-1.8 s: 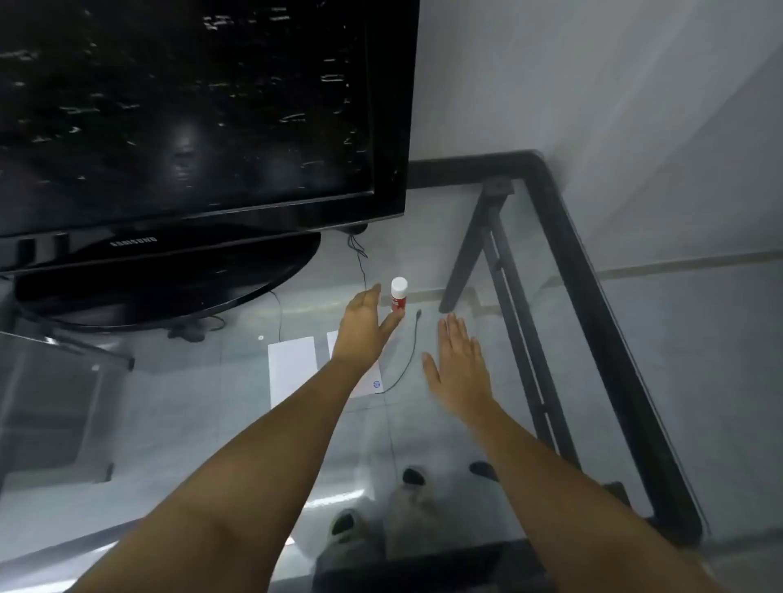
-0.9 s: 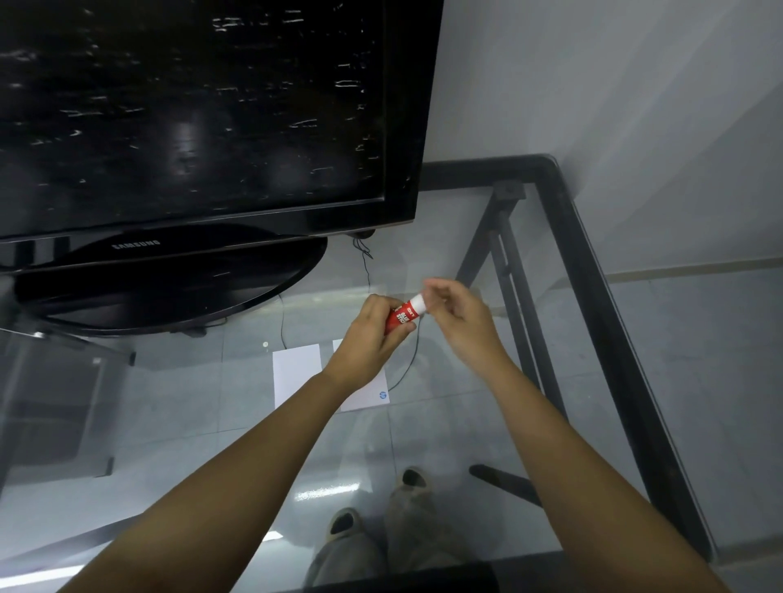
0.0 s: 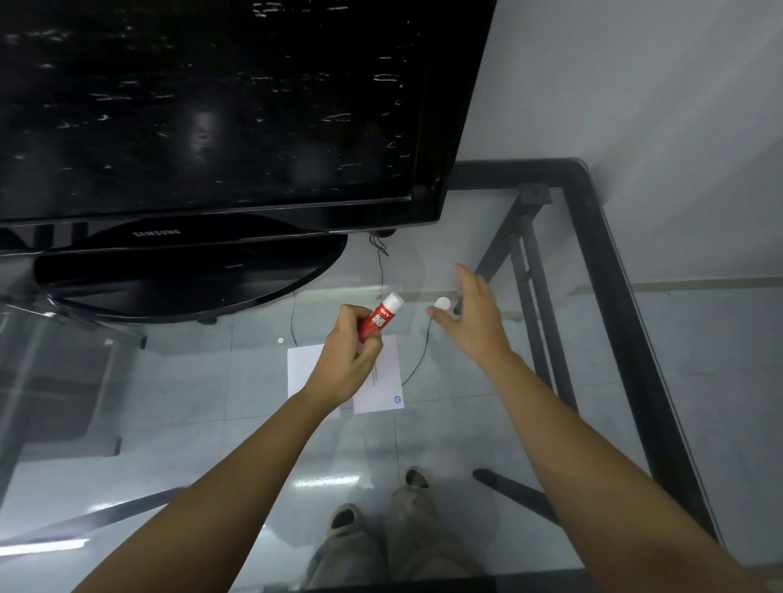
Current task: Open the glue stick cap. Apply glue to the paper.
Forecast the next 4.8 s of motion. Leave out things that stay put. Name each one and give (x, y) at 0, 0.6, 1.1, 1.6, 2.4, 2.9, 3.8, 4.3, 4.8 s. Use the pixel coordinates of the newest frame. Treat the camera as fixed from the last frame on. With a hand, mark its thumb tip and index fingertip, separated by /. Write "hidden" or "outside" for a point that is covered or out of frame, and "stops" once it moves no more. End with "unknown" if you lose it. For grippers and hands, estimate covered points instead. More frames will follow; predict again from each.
red and white glue stick: (378, 319) (415, 329) (398, 349) (398, 341) (391, 344) (390, 351) (313, 366) (336, 389) (348, 378)
left hand: (378, 331)/(373, 319) (383, 324)/(401, 334) (369, 357)/(371, 353) (362, 366)/(353, 338) (360, 356)/(365, 348) (359, 381)/(344, 329) (291, 349)/(312, 357) (351, 400)/(348, 385) (361, 392)/(356, 382)
right hand: (430, 307)/(455, 268) (430, 315)/(421, 324) (414, 333)/(406, 354) (419, 323)/(408, 324) (411, 327)/(410, 333) (401, 338)/(396, 341) (388, 394)/(394, 349) stops

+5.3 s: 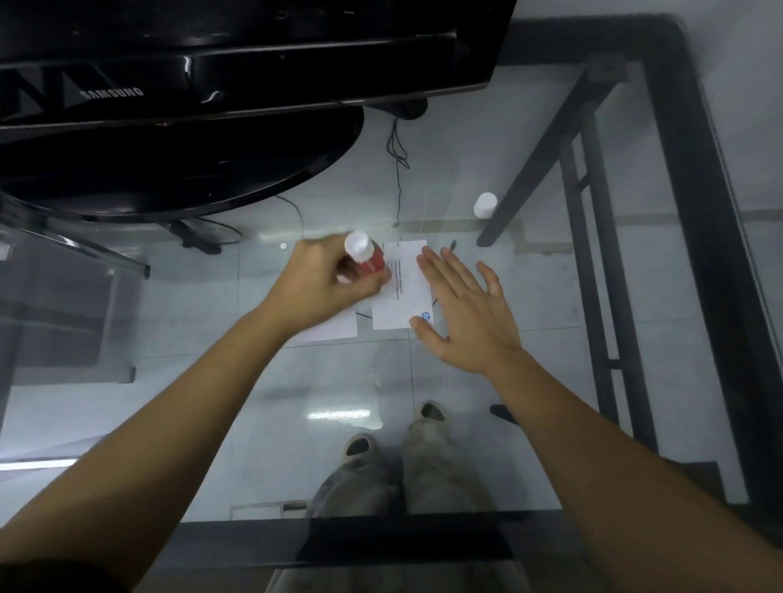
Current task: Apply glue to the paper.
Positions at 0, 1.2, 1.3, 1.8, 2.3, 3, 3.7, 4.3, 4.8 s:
red and white glue stick: (366, 254) (386, 224) (385, 219) (398, 245) (410, 268) (416, 268) (380, 247) (390, 277) (407, 287)
left hand: (385, 284)/(377, 269) (401, 246)/(390, 232) (398, 241)/(387, 227) (409, 263)/(398, 253) (419, 289)/(411, 278) (428, 284)/(417, 272) (398, 259)/(389, 251) (408, 295)/(398, 275) (424, 308)/(413, 291)
right hand: (414, 314)/(425, 253) (413, 313)/(430, 247) (413, 313)/(431, 247) (414, 313)/(434, 247) (414, 310)/(441, 246) (413, 311)/(443, 244) (413, 312)/(434, 248) (432, 300)/(421, 258) (429, 301)/(420, 259)

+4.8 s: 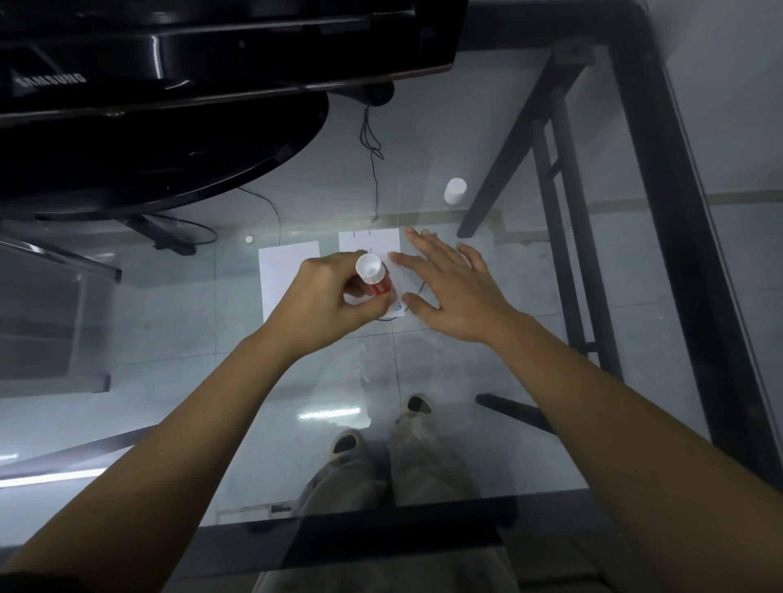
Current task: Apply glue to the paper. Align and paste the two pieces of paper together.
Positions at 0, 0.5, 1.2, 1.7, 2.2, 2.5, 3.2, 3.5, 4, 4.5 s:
red and white glue stick: (376, 276) (363, 263) (308, 205) (401, 171) (421, 176) stops
white paper with printed text and blue logo: (373, 274) (373, 274) (373, 274) (373, 274) (373, 274) (373, 274) (373, 274) (374, 277) (413, 275) (455, 284)
blank white paper: (281, 274) (281, 274) (281, 274) (281, 274) (281, 274) (281, 274) (281, 274) (281, 274) (289, 289) (376, 280)
left hand: (394, 298)/(383, 281) (383, 282)/(372, 265) (311, 208)/(309, 203) (417, 193)/(401, 156) (404, 199)/(401, 149) (364, 268)/(344, 225) (368, 281)/(356, 237) (366, 284)/(346, 222) (268, 300)/(266, 281) (361, 306)/(362, 282)
right hand: (402, 291)/(391, 249) (409, 284)/(391, 250) (399, 287)/(398, 245) (404, 287)/(401, 244) (403, 288)/(402, 245) (403, 289)/(403, 245) (400, 288)/(404, 245) (395, 272)/(401, 268) (444, 269)/(444, 260) (479, 275)/(483, 259)

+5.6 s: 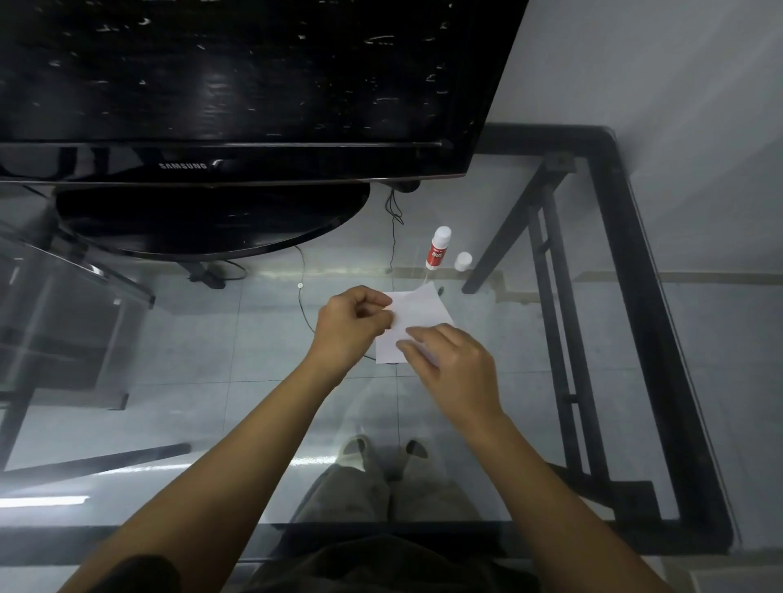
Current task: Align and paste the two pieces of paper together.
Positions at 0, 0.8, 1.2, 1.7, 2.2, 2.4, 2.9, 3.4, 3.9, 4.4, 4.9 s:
white paper with printed text and blue logo: (418, 319) (407, 335) (403, 328) stops
left hand: (385, 313)/(388, 304) (383, 309)/(374, 302) (380, 301)/(372, 294) (382, 302)/(369, 294) (382, 299)/(366, 291) (384, 300)/(363, 289) (385, 302)/(357, 291) (384, 324)/(356, 321) (407, 337)/(397, 288) (399, 370)/(399, 321) (393, 338)/(385, 298)
right hand: (410, 335)/(415, 322) (428, 299)/(434, 297) (424, 292)/(431, 291) (425, 293)/(431, 292) (424, 293)/(432, 292) (422, 294)/(431, 290) (415, 314)/(411, 292) (414, 330)/(412, 293) (413, 329)/(411, 293) (413, 329)/(411, 292) (420, 321)/(428, 282)

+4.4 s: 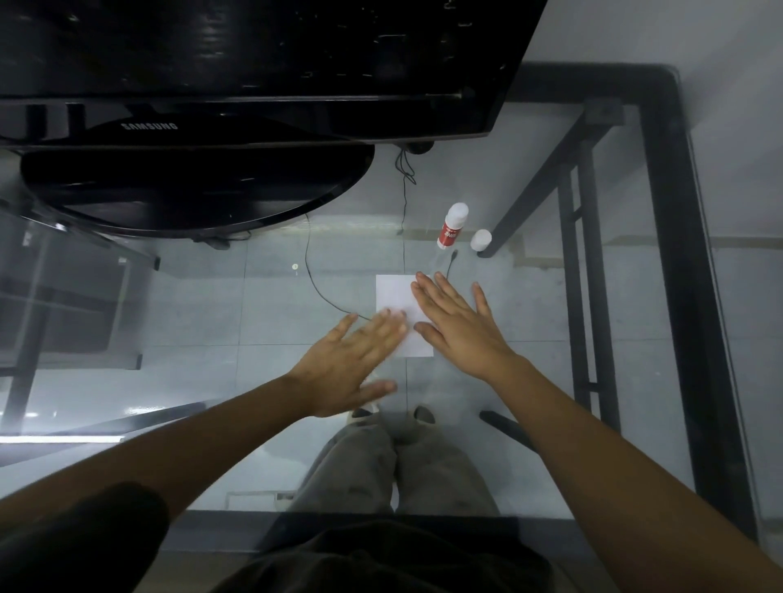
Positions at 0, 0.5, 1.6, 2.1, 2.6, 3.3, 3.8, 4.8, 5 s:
left hand: (399, 371)/(401, 313) (395, 331)/(386, 285) (393, 331)/(386, 286) (392, 331)/(386, 285) (389, 332)/(383, 286) (391, 332)/(383, 287) (391, 333)/(384, 288) (373, 326)/(396, 295) (382, 327)/(397, 290)
right hand: (417, 320)/(416, 277) (426, 311)/(435, 266) (403, 331)/(409, 286) (407, 314)/(412, 269) (428, 358)/(419, 318) (434, 329)/(427, 286) (423, 321)/(424, 272) (416, 348)/(426, 277) (416, 348)/(427, 277)

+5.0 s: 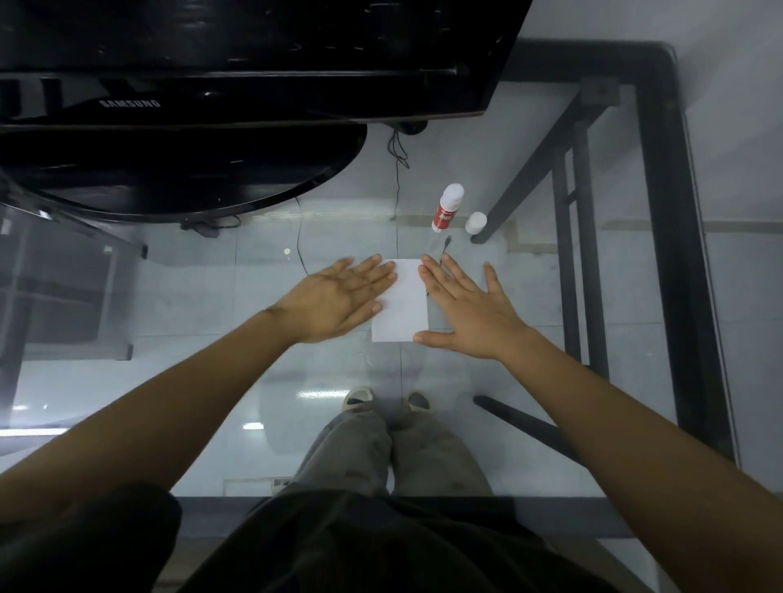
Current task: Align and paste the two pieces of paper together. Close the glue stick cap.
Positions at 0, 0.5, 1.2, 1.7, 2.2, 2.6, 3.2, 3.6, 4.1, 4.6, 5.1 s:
red and white glue stick: (447, 210) (447, 210) (447, 210) (433, 217) (426, 226) (444, 226) (448, 218) (440, 224) (435, 219) (436, 222) (428, 218)
left hand: (381, 310)/(395, 273) (386, 310)/(379, 262) (456, 223)/(437, 189) (441, 221)/(435, 220) (421, 230)/(415, 238) (435, 240)/(432, 228) (418, 222)/(424, 237) (408, 227)/(425, 265) (397, 216)/(418, 245) (406, 221)/(410, 247) (385, 213)/(401, 266)
right hand: (414, 331)/(424, 260) (412, 332)/(424, 259) (467, 292)/(495, 250) (469, 292)/(497, 251) (467, 225)/(456, 220) (462, 211)/(449, 222) (475, 203)/(454, 213) (466, 203)/(449, 209) (462, 200)/(444, 203) (460, 202)/(438, 210) (452, 203)/(428, 219)

